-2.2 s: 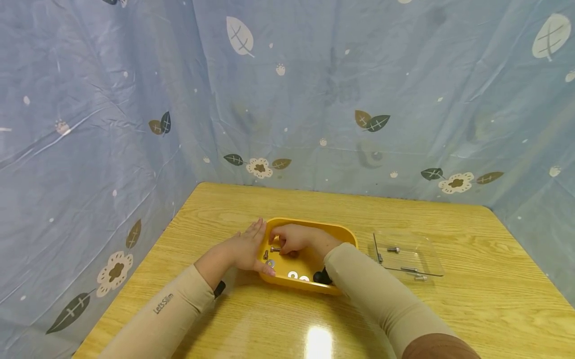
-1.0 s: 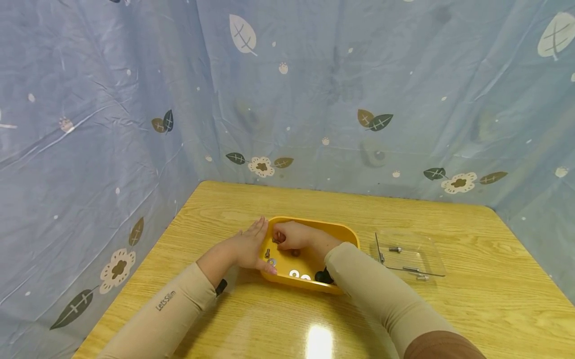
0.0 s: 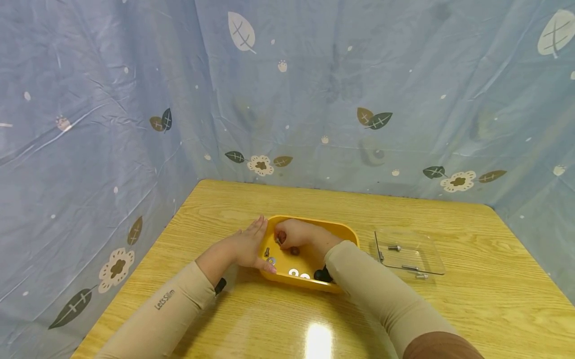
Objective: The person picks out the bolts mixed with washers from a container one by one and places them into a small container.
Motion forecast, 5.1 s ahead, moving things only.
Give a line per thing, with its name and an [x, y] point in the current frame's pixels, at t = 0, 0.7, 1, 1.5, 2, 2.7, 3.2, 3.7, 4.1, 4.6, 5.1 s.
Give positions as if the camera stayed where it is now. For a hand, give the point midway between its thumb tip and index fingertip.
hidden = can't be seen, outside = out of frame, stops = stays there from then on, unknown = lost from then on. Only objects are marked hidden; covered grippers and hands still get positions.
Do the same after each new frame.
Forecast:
short silver bolt: [279, 240] [274, 242] [272, 247] [272, 246] [272, 249] [274, 250] [277, 246] [301, 228] [334, 219] [377, 215] [407, 219]
right hand: [280, 247] [280, 244] [275, 247] [273, 251] [275, 253] [276, 255] [281, 250] [302, 233] [335, 225] [377, 221] [408, 222]

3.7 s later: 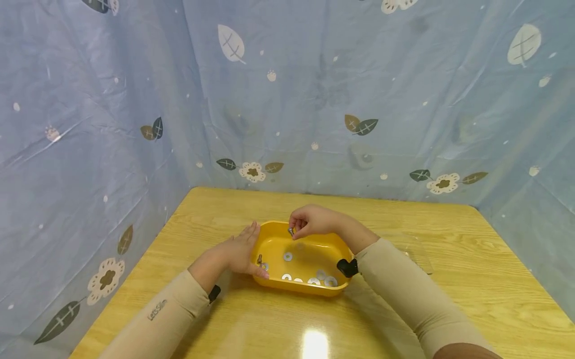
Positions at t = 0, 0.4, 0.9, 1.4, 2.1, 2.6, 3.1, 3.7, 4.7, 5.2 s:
short silver bolt: [292, 231] [323, 221] [364, 216] [393, 219] [406, 236] [410, 237] [406, 241] [395, 261] stops
right hand: [294, 236] [325, 228] [366, 223] [395, 224] [410, 238] [413, 242] [410, 245] [411, 244] [373, 214] [327, 207]

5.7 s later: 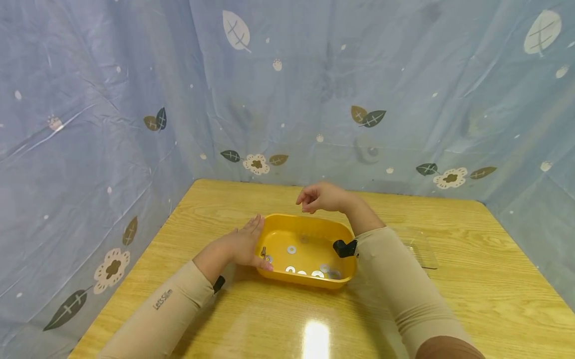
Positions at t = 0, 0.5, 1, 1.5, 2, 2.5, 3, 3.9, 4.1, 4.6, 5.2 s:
short silver bolt: [263, 251] [263, 251] [263, 251] [263, 251] [263, 251] [266, 252] [266, 253] [266, 252] [268, 250] [275, 244] [271, 251]
right hand: [302, 209] [279, 230] [273, 243] [271, 248] [271, 253] [271, 256] [271, 255] [271, 254] [276, 251] [281, 247] [272, 253]

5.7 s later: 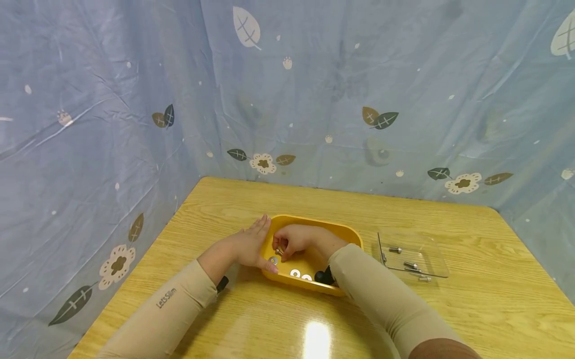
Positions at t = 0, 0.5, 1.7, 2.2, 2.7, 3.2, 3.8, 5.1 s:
short silver bolt: [279, 252] [276, 254] [274, 256] [274, 257] [275, 257] [281, 250] [300, 223] [409, 206]
right hand: [280, 257] [277, 259] [277, 261] [276, 261] [278, 261] [284, 253] [304, 229] [413, 210]

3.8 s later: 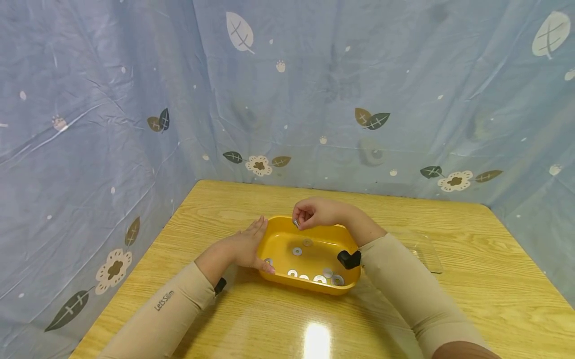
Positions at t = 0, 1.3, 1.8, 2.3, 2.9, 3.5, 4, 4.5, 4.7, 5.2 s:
short silver bolt: [296, 222] [401, 203] [418, 218] [422, 230] [418, 238] [398, 250] stops
right hand: [299, 228] [405, 207] [422, 221] [427, 234] [423, 242] [423, 241] [404, 218] [341, 209] [318, 212] [284, 230]

